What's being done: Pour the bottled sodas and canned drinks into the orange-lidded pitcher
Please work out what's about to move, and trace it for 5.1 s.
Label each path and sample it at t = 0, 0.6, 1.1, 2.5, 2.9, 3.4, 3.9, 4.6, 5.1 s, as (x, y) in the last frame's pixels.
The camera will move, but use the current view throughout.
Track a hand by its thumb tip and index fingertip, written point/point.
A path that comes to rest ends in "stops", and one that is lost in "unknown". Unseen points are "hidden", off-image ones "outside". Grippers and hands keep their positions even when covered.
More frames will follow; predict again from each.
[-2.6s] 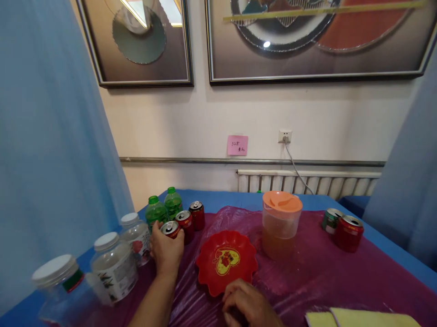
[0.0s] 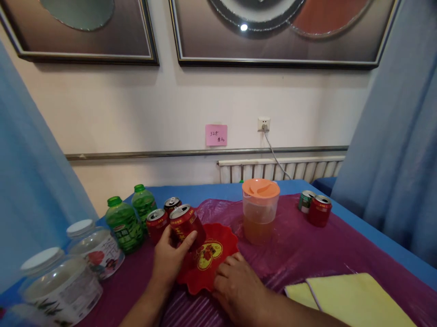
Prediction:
red drink can with gold lettering: hidden (189, 229) (172, 224) (200, 237) (201, 236) (206, 243) (209, 246) (211, 251) (213, 251)
clear pitcher with orange lid: (259, 211) (259, 211) (259, 211) (259, 211) (259, 215) (259, 220) (257, 228) (254, 231) (252, 234)
right hand: (210, 293)/(216, 293) (212, 294)/(216, 300) (214, 299)/(218, 310) (274, 187)/(269, 190) (272, 190)/(270, 194) (268, 185)/(275, 195) (263, 188)/(271, 195) (261, 192)/(270, 199) (259, 194)/(268, 200)

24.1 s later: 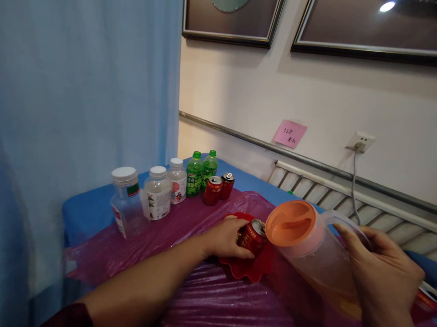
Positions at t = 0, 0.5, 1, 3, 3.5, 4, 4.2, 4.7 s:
red drink can with gold lettering: (253, 238) (253, 238) (253, 238) (254, 240) (254, 240) (252, 239) (251, 236) (249, 228)
clear pitcher with orange lid: (319, 257) (319, 257) (319, 257) hidden (323, 262) (310, 250) (306, 243) (310, 239)
left hand: (254, 263)/(258, 233) (254, 263)/(258, 234) (255, 263)/(258, 235) (255, 266)/(260, 234) (255, 266)/(260, 235) (254, 265)/(258, 235) (250, 261)/(257, 229) (250, 246)/(254, 217)

